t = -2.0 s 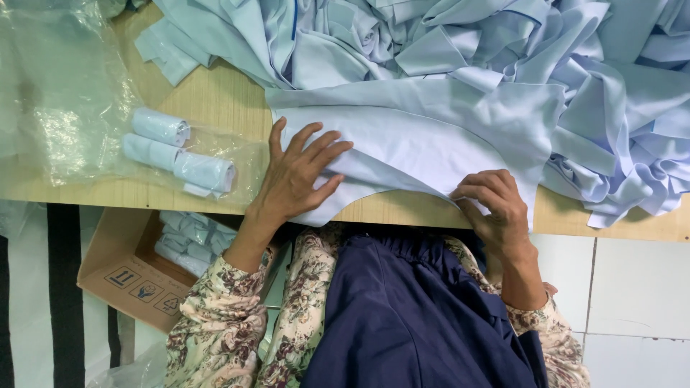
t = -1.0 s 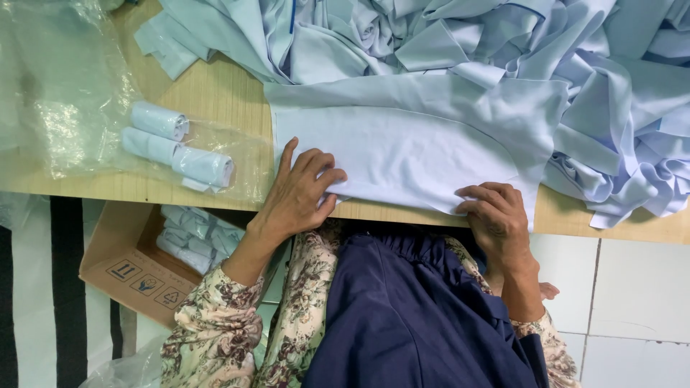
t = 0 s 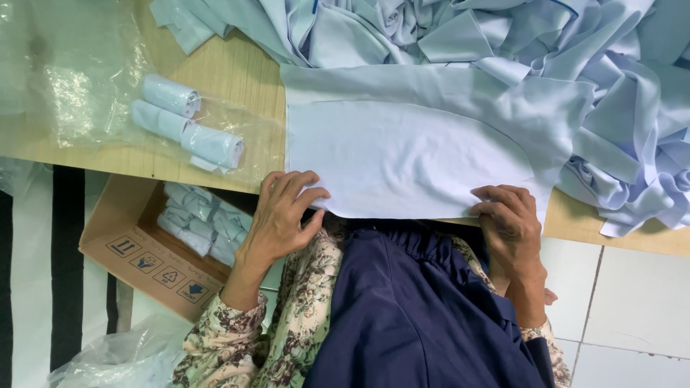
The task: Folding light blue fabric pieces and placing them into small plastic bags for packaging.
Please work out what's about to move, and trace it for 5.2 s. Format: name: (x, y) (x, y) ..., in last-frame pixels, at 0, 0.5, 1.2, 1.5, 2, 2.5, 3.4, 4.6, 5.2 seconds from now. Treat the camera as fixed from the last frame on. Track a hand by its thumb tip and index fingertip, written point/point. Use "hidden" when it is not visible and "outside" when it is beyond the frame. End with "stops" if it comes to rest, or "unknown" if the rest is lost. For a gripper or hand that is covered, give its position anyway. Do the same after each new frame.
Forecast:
left hand: (323, 210)/(327, 195) (322, 211)/(322, 206) (297, 221)/(297, 216) (296, 210)/(293, 199) (300, 209)/(298, 204) (299, 218)/(316, 227) (315, 212)/(312, 198) (319, 198)/(328, 191) (313, 207)/(323, 200)
right hand: (482, 210)/(471, 215) (485, 219)/(473, 226) (525, 247)/(525, 247) (517, 234)/(507, 244) (518, 242)/(511, 250) (549, 233)/(531, 245) (545, 204)/(544, 194) (481, 219)/(483, 200) (493, 223)/(488, 221)

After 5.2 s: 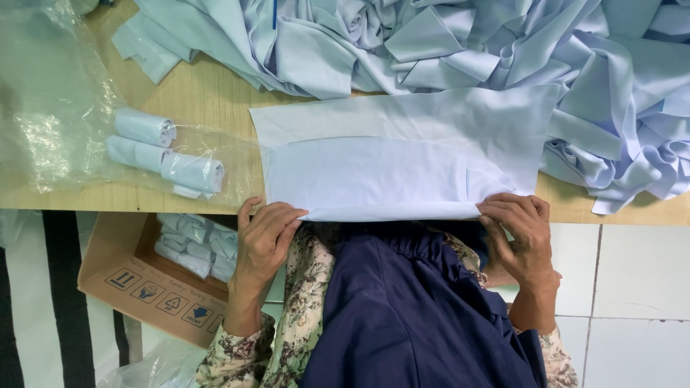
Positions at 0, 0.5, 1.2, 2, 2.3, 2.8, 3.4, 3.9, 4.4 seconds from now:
light blue fabric piece: (401, 156) (401, 154) (402, 147) (402, 144) (403, 143) (400, 144) (399, 158) (404, 166) (404, 171)
left hand: (296, 219)/(306, 211) (297, 190)/(303, 181) (299, 167)/(301, 158) (293, 149)/(291, 133) (281, 129)/(283, 109) (268, 119)/(268, 115) (259, 144)/(277, 134) (261, 172)/(275, 166) (272, 185)/(281, 186)
right hand: (482, 214)/(476, 212) (488, 180)/(483, 179) (484, 145)/(484, 143) (488, 122)/(498, 115) (501, 107)/(517, 84) (513, 106)/(513, 104) (531, 132)/(529, 131) (531, 163)/(530, 165) (531, 171)/(522, 172)

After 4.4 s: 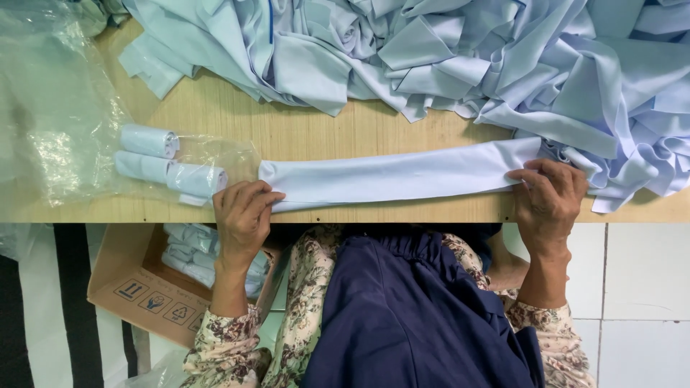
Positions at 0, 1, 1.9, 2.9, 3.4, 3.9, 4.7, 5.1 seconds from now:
light blue fabric piece: (399, 177) (398, 177) (394, 179) (410, 176) (381, 179) (374, 178) (385, 183) (385, 181)
left hand: (272, 194)/(280, 194) (428, 186)/(438, 178) (422, 200)/(450, 169) (457, 210)/(468, 197) (451, 230)/(445, 232) (420, 199)/(429, 186) (401, 201)/(399, 169) (406, 202)/(432, 159)
right hand: (524, 174)/(515, 175) (533, 195)/(524, 189) (517, 184)/(544, 170) (490, 175)/(519, 138) (399, 183)/(397, 147) (440, 153)/(421, 130) (471, 165)/(468, 145) (453, 190)/(478, 174)

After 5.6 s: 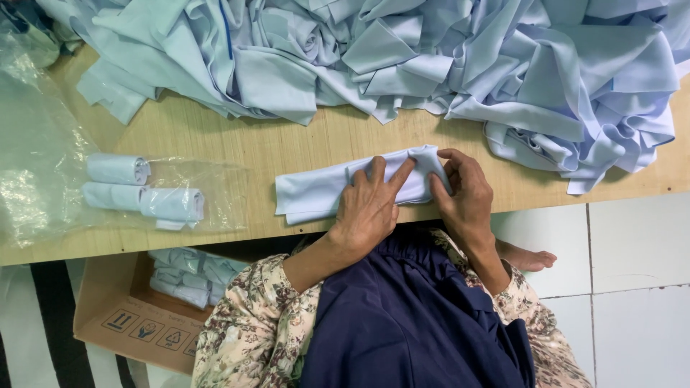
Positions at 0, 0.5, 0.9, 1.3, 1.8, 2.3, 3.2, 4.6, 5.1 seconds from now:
light blue fabric piece: (361, 183) (355, 185) (351, 186) (351, 186) (365, 180) (392, 172) (397, 163) (382, 180) (385, 177)
left hand: (391, 205)/(410, 156) (390, 202)/(402, 158) (383, 198)/(404, 160) (385, 199)/(403, 157) (378, 183)/(390, 151) (356, 178)/(371, 168) (398, 182)/(412, 163) (392, 151)/(391, 121) (377, 154)/(392, 125)
right hand: (433, 176)/(441, 154) (425, 183)/(423, 150) (421, 195)/(413, 164) (401, 186)/(421, 166) (404, 168)/(422, 143) (428, 138)/(433, 111) (405, 127)/(430, 115) (412, 167)/(408, 147) (410, 154)/(414, 133)

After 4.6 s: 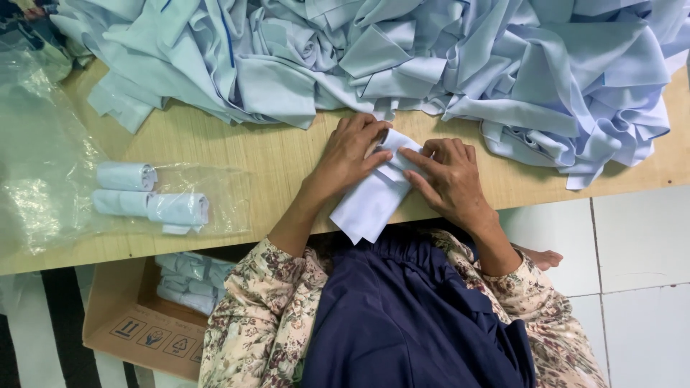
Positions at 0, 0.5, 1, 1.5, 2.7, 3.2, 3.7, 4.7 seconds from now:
light blue fabric piece: (379, 183) (383, 180) (380, 185) (378, 185) (385, 190) (384, 194) (385, 202) (300, 207)
left hand: (389, 155)/(387, 127) (374, 158)/(387, 130) (359, 161)/(377, 157) (374, 169)/(375, 162) (374, 193)/(376, 185) (374, 198)/(382, 175) (377, 221)/(382, 202) (245, 222)/(220, 215)
right hand: (408, 170)/(403, 150) (406, 158)/(410, 137) (415, 169)/(395, 160) (414, 184)/(403, 158) (414, 189)/(400, 181) (395, 194)/(395, 170) (398, 206)/(392, 201) (319, 214)/(310, 206)

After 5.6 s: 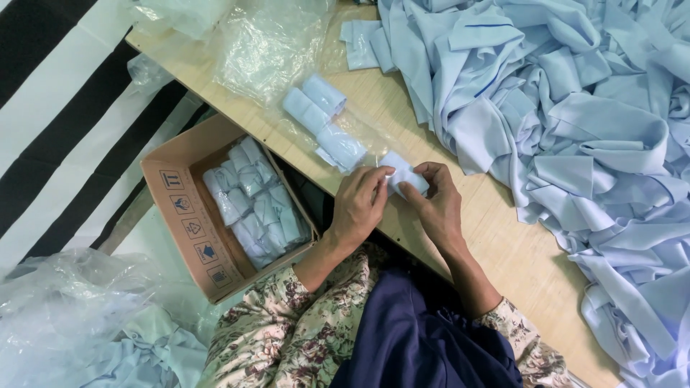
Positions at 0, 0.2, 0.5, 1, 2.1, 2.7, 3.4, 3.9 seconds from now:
light blue fabric piece: (402, 175) (410, 172) (416, 175) (409, 175) (409, 166) (388, 152) (376, 152) (370, 167)
small clear plastic bag with fabric rolls: (336, 134) (344, 140) (355, 152) (354, 155) (356, 155) (358, 153) (362, 158) (351, 156)
left hand: (385, 178)/(395, 167) (399, 188)/(411, 178) (417, 206)/(431, 199) (418, 213)/(428, 210) (441, 210)/(435, 163) (426, 210)/(433, 173) (400, 212)/(398, 209) (362, 195)/(363, 197)
right hand: (400, 186)/(416, 172) (413, 184)/(432, 173) (424, 187)/(441, 181) (416, 183)/(435, 177) (430, 186)/(440, 153) (416, 169)/(408, 146) (436, 173)/(433, 163) (401, 225)/(397, 205)

